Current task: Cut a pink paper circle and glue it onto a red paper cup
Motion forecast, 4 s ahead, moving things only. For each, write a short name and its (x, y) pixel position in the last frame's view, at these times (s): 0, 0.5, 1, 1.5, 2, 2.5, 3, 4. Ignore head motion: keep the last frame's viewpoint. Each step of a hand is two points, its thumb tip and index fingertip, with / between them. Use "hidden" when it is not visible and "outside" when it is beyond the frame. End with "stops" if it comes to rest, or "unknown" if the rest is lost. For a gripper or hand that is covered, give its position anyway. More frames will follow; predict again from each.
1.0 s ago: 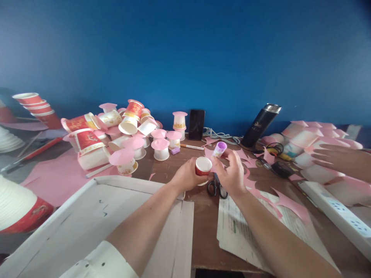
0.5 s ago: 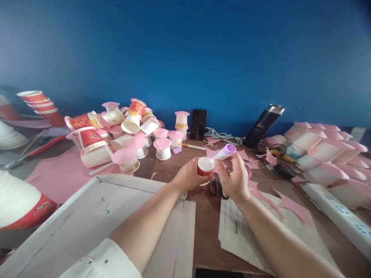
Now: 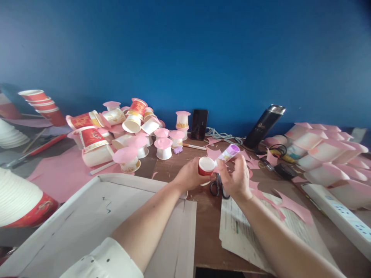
purple and white glue stick: (228, 154) (231, 153) (222, 153) (215, 153) (210, 153) (210, 153) (214, 153) (216, 152)
right hand: (220, 162)/(226, 159) (223, 157)/(227, 155) (217, 160)/(216, 152) (209, 161)/(208, 154) (206, 161)/(206, 154) (206, 160)/(208, 154) (209, 158)/(211, 150) (214, 158)/(215, 151)

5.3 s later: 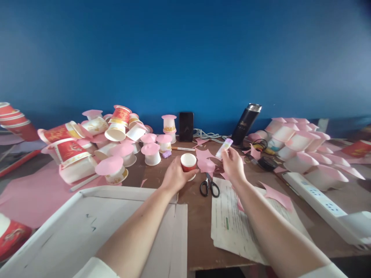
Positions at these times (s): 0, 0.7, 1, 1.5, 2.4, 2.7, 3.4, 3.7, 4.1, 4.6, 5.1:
purple and white glue stick: (224, 149) (218, 151) (219, 151) (215, 152) (219, 150) (217, 151) (218, 152) (218, 152) (217, 153) (191, 135) (181, 151)
purple glue stick cap: (167, 154) (167, 154) (167, 154) (175, 154) (198, 152) (198, 153) (199, 154) (201, 154) (202, 156) (180, 143) (175, 155)
left hand: (197, 169)/(187, 160) (195, 164)/(180, 147) (167, 152)/(170, 149) (169, 155)/(167, 154) (198, 156)/(200, 147) (198, 158)/(200, 149) (200, 159)/(202, 149) (200, 159)/(202, 150) (202, 161)/(203, 152) (183, 146)/(180, 140) (175, 157)/(175, 158)
right hand: (223, 147)/(221, 152) (218, 151)/(216, 154) (219, 151)/(216, 155) (218, 152)/(213, 152) (216, 154)/(216, 151) (214, 155)/(215, 151) (214, 155)/(215, 152) (214, 154)/(212, 152) (212, 155)/(211, 154) (217, 150)/(218, 145) (219, 161)/(216, 159)

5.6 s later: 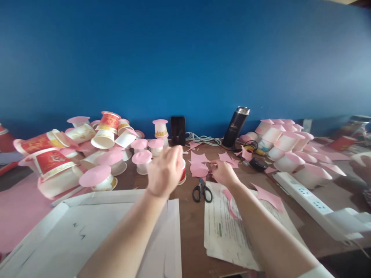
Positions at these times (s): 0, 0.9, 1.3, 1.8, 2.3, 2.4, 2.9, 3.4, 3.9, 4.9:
pink paper circle: (199, 170) (199, 170) (200, 158) (181, 160) (176, 163) (176, 163) (176, 163) (175, 164) (176, 162) (178, 164)
left hand: (181, 156)/(182, 152) (193, 185)/(196, 181) (169, 148)/(172, 143) (165, 158)/(167, 160) (171, 153)/(170, 161) (172, 154)/(170, 160) (172, 158)/(169, 160) (170, 161)/(166, 162) stops
right hand: (212, 165)/(210, 163) (211, 169)/(208, 163) (212, 158)/(213, 150) (199, 161)/(200, 153) (191, 162)/(192, 156) (191, 162)/(192, 156) (190, 162)/(191, 157) (188, 162)/(188, 159) stops

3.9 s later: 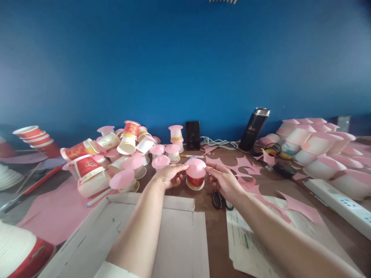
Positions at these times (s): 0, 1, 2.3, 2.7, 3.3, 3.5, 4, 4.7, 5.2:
left hand: (189, 166)/(186, 167) (190, 168)/(186, 168) (193, 166)/(189, 169) (192, 163)/(189, 169) (193, 164)/(189, 170) (192, 159)/(188, 169) (193, 160)/(190, 167) (193, 162)/(196, 160) (192, 162)/(193, 160)
right hand: (206, 167)/(205, 164) (206, 167)/(204, 166) (203, 167)/(202, 170) (204, 164)/(204, 170) (204, 164)/(203, 168) (207, 162)/(206, 154) (200, 169)/(196, 161) (203, 169)/(200, 160) (208, 169)/(204, 159)

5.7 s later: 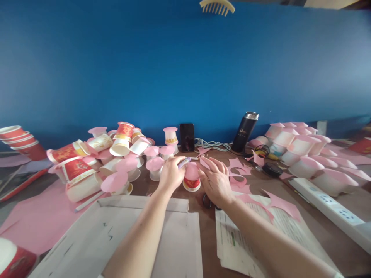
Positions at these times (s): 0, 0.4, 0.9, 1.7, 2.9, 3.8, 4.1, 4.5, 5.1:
left hand: (188, 164)/(187, 158) (190, 164)/(190, 163) (190, 166)/(189, 159) (190, 171)/(186, 161) (182, 166)/(189, 159) (185, 169)/(192, 168) (179, 164)/(186, 158) (185, 166)/(187, 166) (180, 181)/(180, 158)
right hand: (201, 172)/(196, 164) (196, 171)/(193, 163) (195, 173)/(197, 159) (200, 168)/(199, 159) (200, 170)/(196, 160) (196, 172)/(193, 163) (203, 167)/(199, 158) (199, 172)/(195, 162) (209, 180)/(206, 159)

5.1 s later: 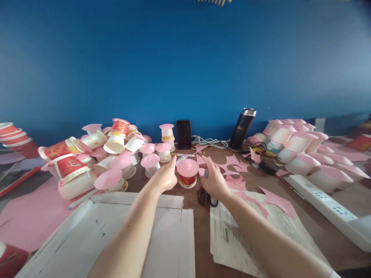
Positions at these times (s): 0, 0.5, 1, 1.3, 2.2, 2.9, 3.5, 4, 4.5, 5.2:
red paper cup: (187, 178) (199, 162) (202, 160) (198, 164) (195, 166) (189, 165) (186, 165) (187, 166) (189, 168) (190, 170)
pink paper circle: (187, 168) (201, 151) (203, 148) (198, 152) (196, 156) (193, 156) (191, 157) (192, 160) (197, 164) (198, 163)
left hand: (175, 178)/(175, 155) (192, 162)/(184, 153) (195, 159)/(199, 162) (196, 159)/(201, 162) (202, 169)/(196, 158) (198, 167)/(192, 157) (195, 167)/(187, 154) (198, 169)/(191, 155) (198, 172)/(195, 158) (196, 173)/(196, 163)
right hand: (205, 177)/(202, 155) (201, 164)/(209, 150) (208, 157)/(202, 159) (203, 160)/(202, 156) (206, 170)/(202, 155) (199, 173)/(193, 159) (201, 169)/(198, 155) (204, 168)/(200, 154) (203, 168)/(200, 154) (197, 172)/(191, 162)

